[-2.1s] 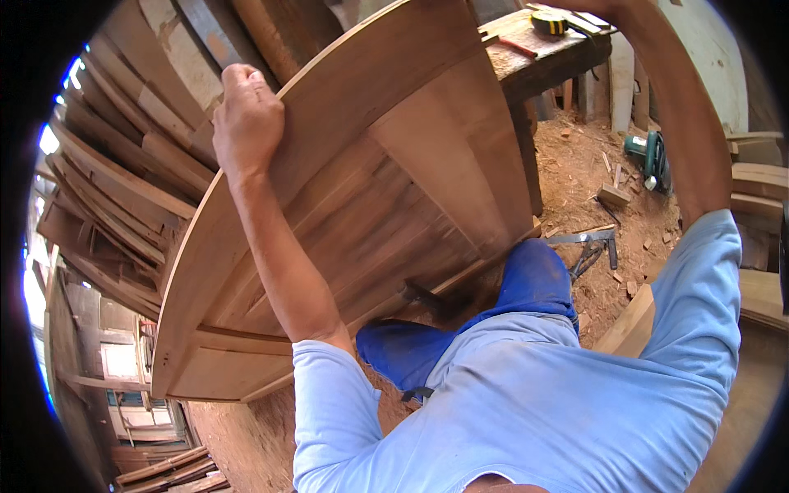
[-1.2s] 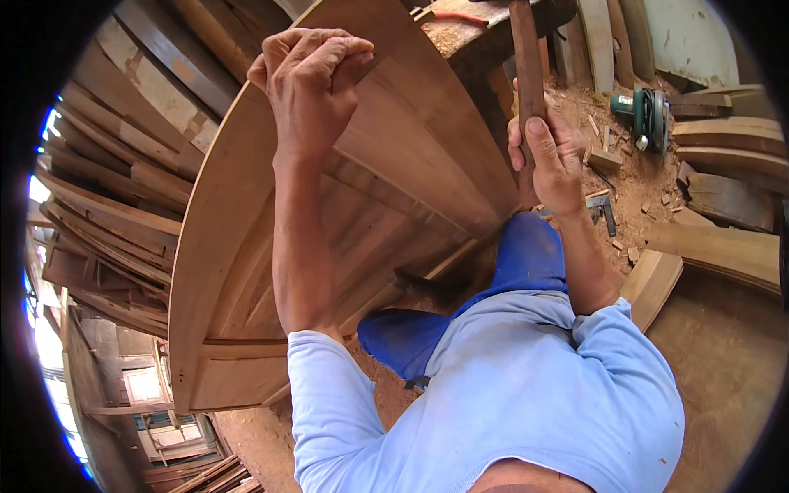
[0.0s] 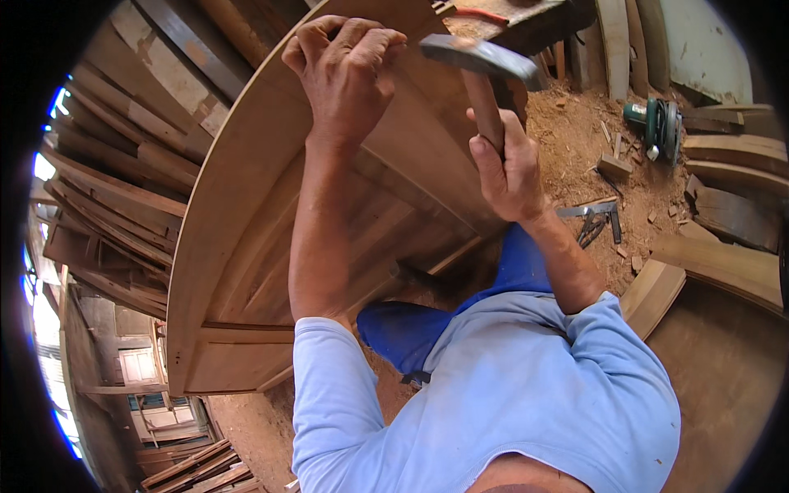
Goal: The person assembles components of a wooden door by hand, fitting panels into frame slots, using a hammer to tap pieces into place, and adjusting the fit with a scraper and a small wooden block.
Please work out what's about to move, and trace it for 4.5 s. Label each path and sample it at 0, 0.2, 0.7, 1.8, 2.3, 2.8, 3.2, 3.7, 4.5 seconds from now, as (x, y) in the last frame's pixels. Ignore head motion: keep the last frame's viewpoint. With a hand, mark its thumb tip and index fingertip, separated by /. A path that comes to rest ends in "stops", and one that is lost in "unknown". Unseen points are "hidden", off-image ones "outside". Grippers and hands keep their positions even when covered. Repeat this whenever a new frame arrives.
hammer with wooden handle: (483, 84) (455, 74) (515, 103) (503, 90) (512, 92) (480, 67) (461, 64) (504, 35) outside
wooden panel door: (364, 210) (364, 210) (364, 210) (346, 207) (343, 210) stops
left hand: (389, 43)/(397, 38) (391, 45)/(399, 39) (375, 51)/(361, 10) (343, 76)/(294, 55) (343, 75)/(292, 55) (344, 73)/(292, 56) (347, 73)/(294, 56) (339, 70)/(300, 55) (324, 73)/(283, 49)
right hand: (473, 139)/(478, 109) (460, 125)/(467, 108) (475, 132)/(481, 124) (473, 116)/(482, 112) (473, 122)/(481, 120) (473, 113)/(483, 114) (476, 105)/(493, 108) (492, 90)/(503, 61) (500, 7)/outside

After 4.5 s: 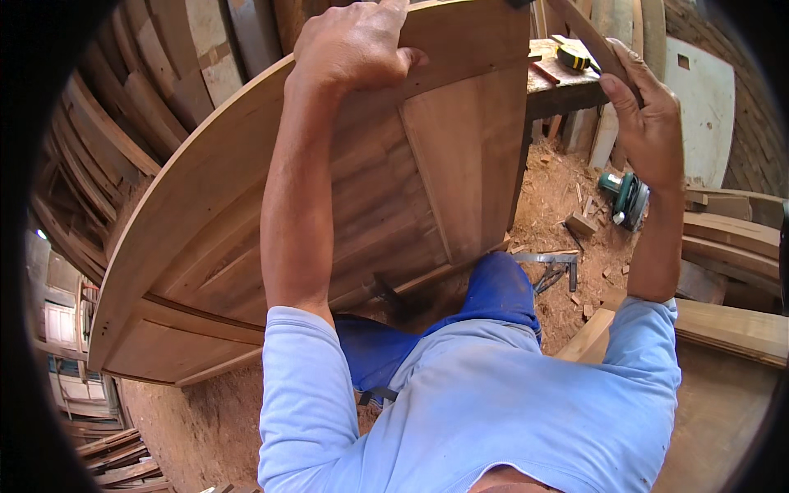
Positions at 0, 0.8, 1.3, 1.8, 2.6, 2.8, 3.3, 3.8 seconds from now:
hammer with wooden handle: (589, 39) (528, 117) (529, 104) (564, 187) (551, 137) (537, 111) (462, 24) outside
wooden panel door: (351, 203) (348, 203) (348, 201) (347, 201) (342, 197) (332, 207) (281, 236) (241, 275)
left hand: (413, 58)/(383, 16) (413, 60)/(384, 19) (414, 55)/(384, 16) (431, 50)/outside (388, 66)/(344, 36) (390, 65)/(346, 33) (204, 78)/(170, 76) (206, 103)/(216, 107)
right hand: (593, 80)/(591, 50) (519, 138)/(531, 132) (523, 134)/(535, 129) (527, 156)/(536, 155) (518, 137)/(525, 127) (513, 132)/(521, 120) outside outside

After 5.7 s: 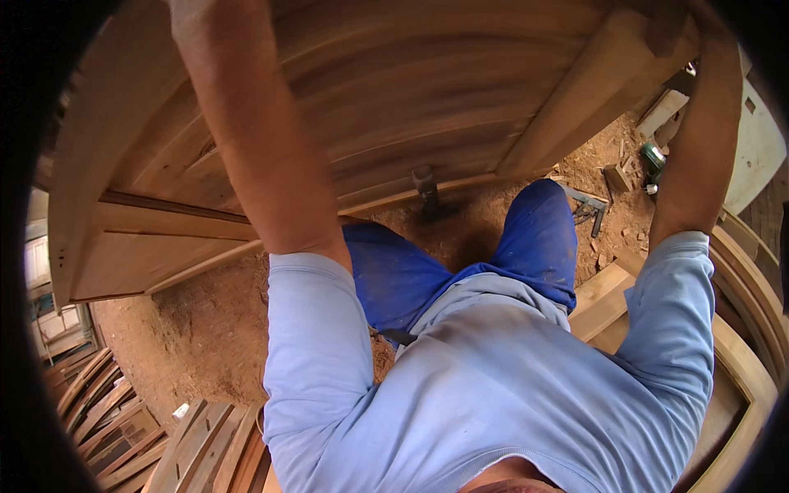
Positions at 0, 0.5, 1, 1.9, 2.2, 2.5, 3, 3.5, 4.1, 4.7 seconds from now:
hammer with wooden handle: hidden hidden hidden (693, 39) outside outside (643, 53) (649, 62) (663, 65) (658, 64)
wooden panel door: hidden hidden outside (305, 131) (257, 76) (283, 67) (347, 82) (454, 107) stops

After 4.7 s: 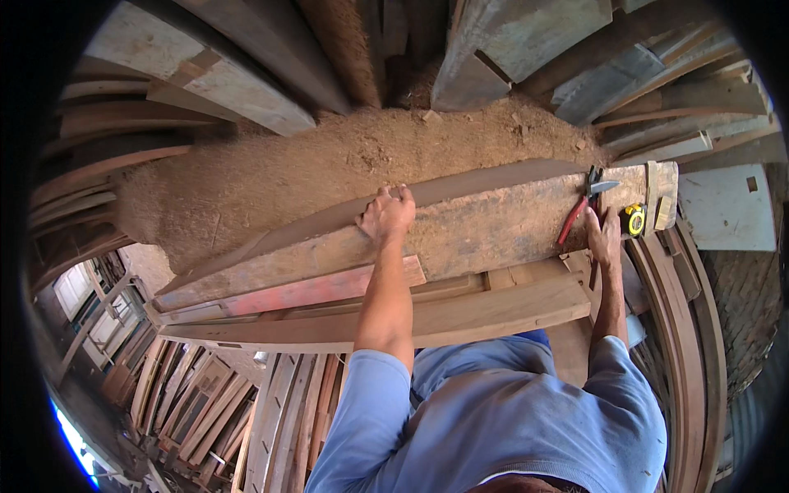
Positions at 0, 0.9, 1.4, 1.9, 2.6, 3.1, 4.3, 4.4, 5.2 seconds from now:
hammer with wooden handle: (599, 200) (610, 210) (640, 239) (631, 205) (543, 307) (443, 269) (315, 365) (312, 366) (277, 323)
left hand: (399, 190)/(383, 190) (391, 185)/(376, 187) (389, 183)/(377, 186) (393, 179)/(378, 181) (365, 254)/(356, 232) (393, 346)/(390, 339) (379, 366)/(381, 361) (377, 366)/(380, 362) (397, 414)/(397, 411)
right hand: (586, 208)/(599, 209) (607, 228)/(614, 232) (622, 234)/(629, 234) (620, 208)/(637, 201) (538, 309)/(541, 309) (458, 282)/(461, 283) (316, 365)/(317, 362) (312, 366)/(314, 363) (285, 318)/(282, 314)

